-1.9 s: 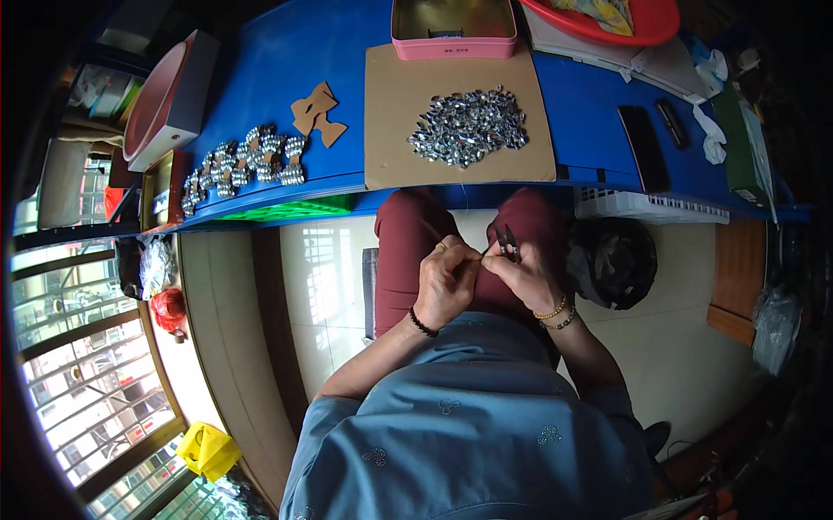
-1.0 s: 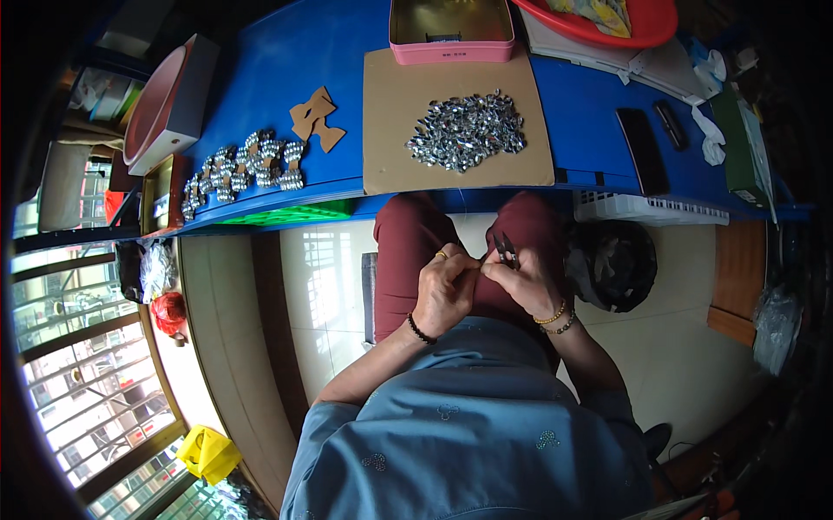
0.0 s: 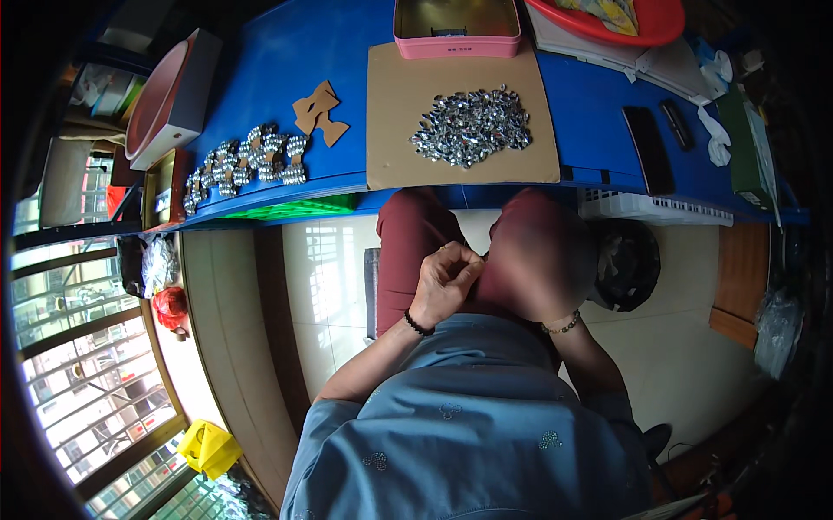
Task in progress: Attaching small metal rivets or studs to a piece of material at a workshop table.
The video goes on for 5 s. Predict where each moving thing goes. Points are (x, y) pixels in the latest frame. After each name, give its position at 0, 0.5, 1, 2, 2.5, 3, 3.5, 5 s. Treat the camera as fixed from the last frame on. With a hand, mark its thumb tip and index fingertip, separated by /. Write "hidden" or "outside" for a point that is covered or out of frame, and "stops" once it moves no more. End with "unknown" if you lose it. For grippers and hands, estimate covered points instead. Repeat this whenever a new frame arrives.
right hand: (503, 247)/(501, 255) (512, 255)/(504, 279) (505, 253)/(493, 269) (483, 261)/(488, 266) (484, 262)/(491, 267) (485, 262)/(491, 268) (486, 264)/(490, 269) (500, 245)/(490, 270)

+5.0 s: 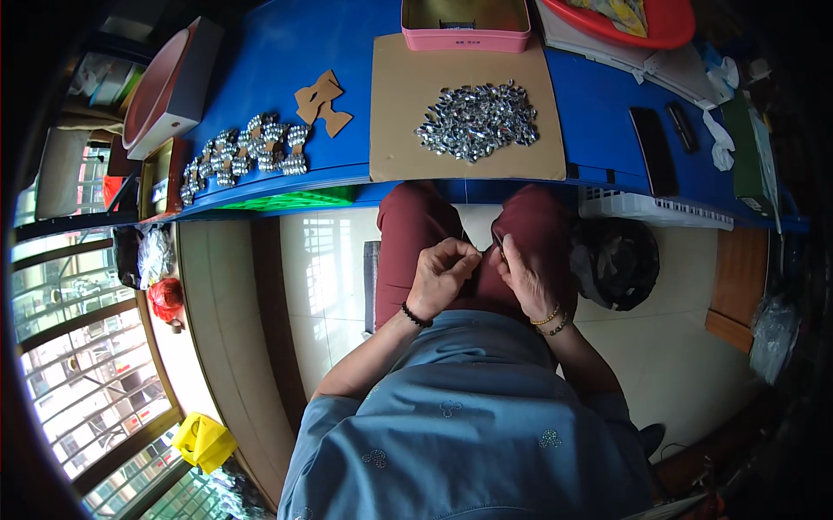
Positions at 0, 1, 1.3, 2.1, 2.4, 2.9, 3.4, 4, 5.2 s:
black thread snips: (501, 250) hidden hidden hidden hidden (515, 237) (501, 225) (494, 220) (515, 69)
needle with clear thread: (480, 253) (475, 248) (475, 248) (472, 246) (473, 246) (482, 248) (469, 228) (470, 218) (278, 127)
left hand: (474, 258)/(477, 260) (476, 256)/(480, 259) (476, 258)/(478, 259) (475, 257)/(477, 255) (474, 257)/(476, 253) (472, 251)/(478, 247) (461, 235)/(463, 230) (460, 221)/(465, 225) (228, 154)/(232, 155)
right hand: (504, 241)/(492, 265) (486, 251)/(485, 257) (486, 250)/(485, 256) unknown

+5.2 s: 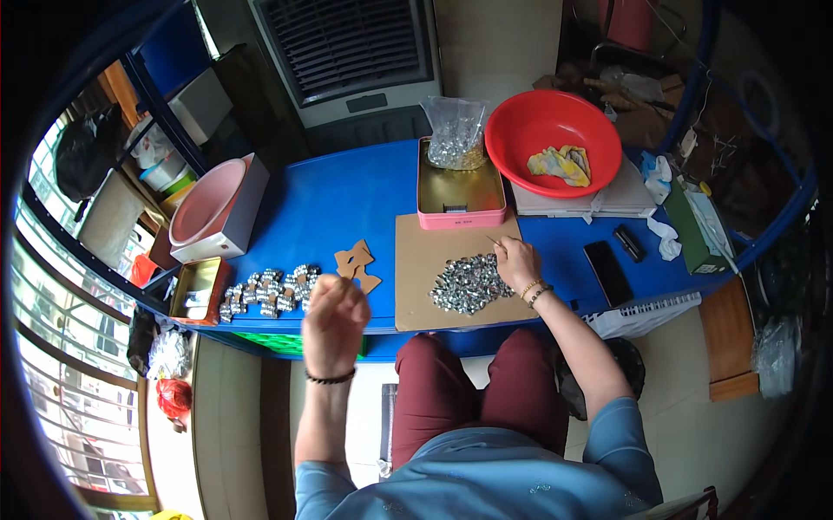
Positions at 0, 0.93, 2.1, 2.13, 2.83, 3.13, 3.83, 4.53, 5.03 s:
black thread snips: (498, 243) (490, 227) (641, 469) (637, 473) (629, 452) (605, 432) (489, 335) (488, 363) (498, 346)
needle with clear thread: (349, 279) (194, 444) (525, 267) (522, 270) (484, 337) (471, 347) (473, 348) (472, 359) (473, 350)
small dark thread spool: (456, 209) (486, 206) (484, 207) (484, 207) (484, 207) (484, 207) (484, 207) (481, 203) (483, 185)
left hand: (335, 288)/(337, 289) (170, 444)/(172, 444) (519, 255)/(520, 258) (518, 259)/(519, 262) (483, 338)/(486, 341) (464, 347)/(468, 349) stops
right hand: (497, 245)/(502, 248) (487, 231)/(491, 233) (637, 470)/(633, 472) (632, 475)/(628, 477) (621, 455)/(627, 455) (521, 341)/(518, 358) (481, 338)/(480, 346) (474, 362)/(480, 363) (484, 350)/(485, 355)

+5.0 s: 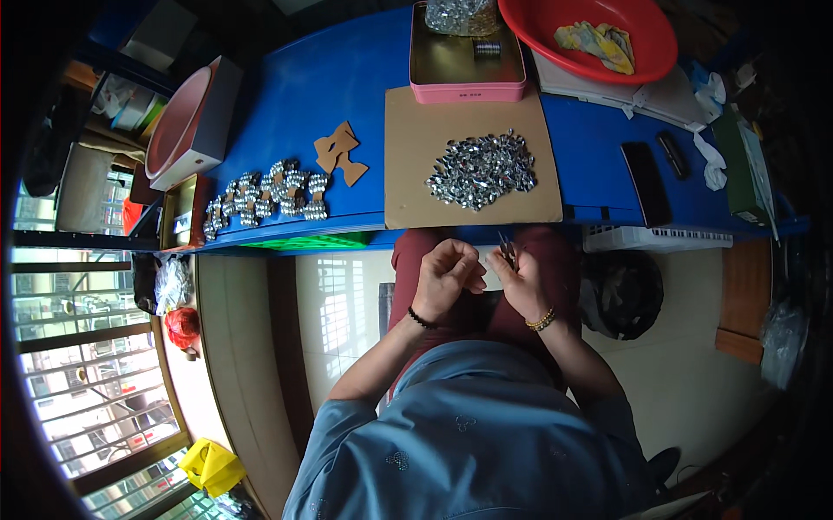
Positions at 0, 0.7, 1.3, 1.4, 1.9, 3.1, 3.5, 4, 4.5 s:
black thread snips: (509, 252) (509, 266) (509, 272) (513, 272) (516, 269) (521, 285) (520, 279) (518, 271) (515, 281)
needle with clear thread: (478, 256) (484, 267) (487, 279) (488, 277) (494, 277) (496, 284) (483, 287) (494, 276) (492, 284)
left hand: (472, 254)/(474, 256) (481, 270)/(482, 273) (481, 284)/(482, 286) (484, 287)/(483, 289) (488, 284)/(490, 284) (490, 287)/(495, 291) (473, 284)/(477, 287) (475, 282)/(479, 267) (487, 291)/(491, 288)
right hand: (490, 256)/(493, 261) (496, 269)/(496, 269) (502, 275)/(504, 277) (502, 278)/(505, 280) (499, 274)/(503, 277) (501, 287)/(503, 282) (529, 273)/(531, 278) (497, 280)/(501, 283) (498, 281)/(503, 286)

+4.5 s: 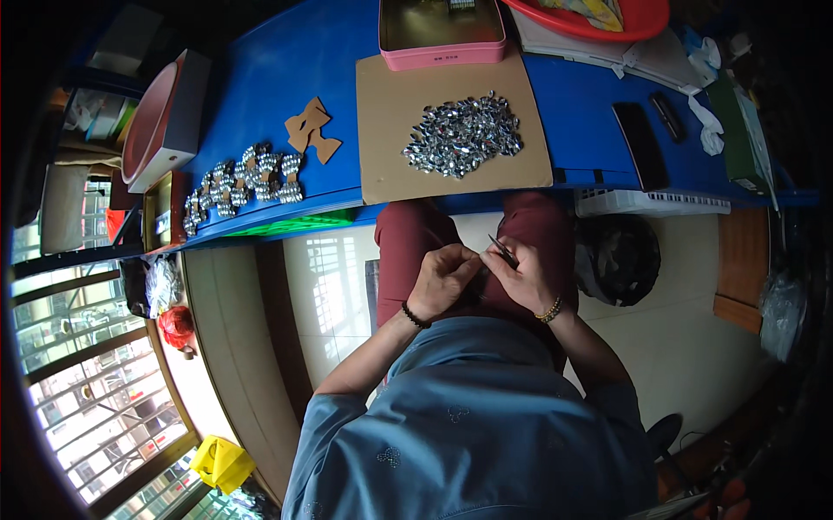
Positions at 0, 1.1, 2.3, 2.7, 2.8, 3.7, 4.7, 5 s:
black thread snips: (504, 252) (491, 258) (544, 136) (551, 145) stops
needle with clear thread: (480, 256) (482, 254) (456, 250) (305, 213) (250, 228) (260, 303) hidden hidden
left hand: (475, 264)/(479, 261) (473, 254)/(479, 258) (454, 257)/(454, 253) (288, 217)/(302, 214) (236, 233)/(242, 229) (215, 293)/(216, 305) (311, 125)/(305, 125) (321, 118)/(314, 122)
right hand: (486, 253)/(492, 258) (492, 256)/(490, 270) (536, 136)/(552, 122) (451, 290)/(440, 291) (478, 285)/(472, 290) (645, 253)/(643, 251) (629, 332)/(623, 335) (619, 314)/(616, 320)

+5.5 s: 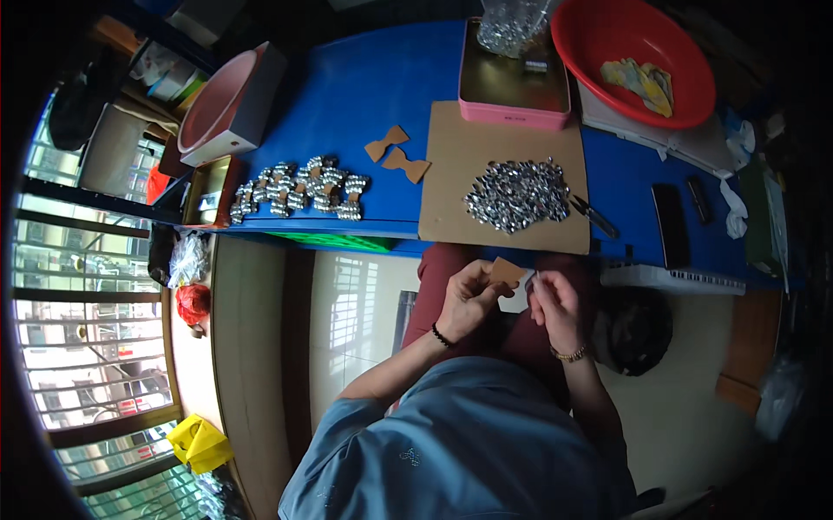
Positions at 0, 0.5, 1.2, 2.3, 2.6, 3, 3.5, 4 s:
needle with clear thread: (531, 279) (521, 306) (515, 312) (505, 315) (506, 318) (503, 328) (489, 290) (517, 326)
brown bow-shaped cutout: (502, 276) (505, 318) (499, 312) (500, 325) (502, 328) (501, 337) (360, 288) (491, 336)
left hand: (501, 283)/(505, 272) (516, 318)/(522, 307) (505, 311)/(510, 304) (503, 321)/(507, 315) (500, 331)/(505, 324) (504, 347)/(507, 341) (344, 260)/(353, 255) (489, 305)/(496, 303)
right hand: (539, 284)/(535, 285) (526, 302)/(526, 307) (523, 317)/(522, 310) (519, 314)/(520, 308) (512, 319)/(514, 321) (509, 317)/(512, 319) (636, 315)/(633, 314) (596, 317)/(593, 318)

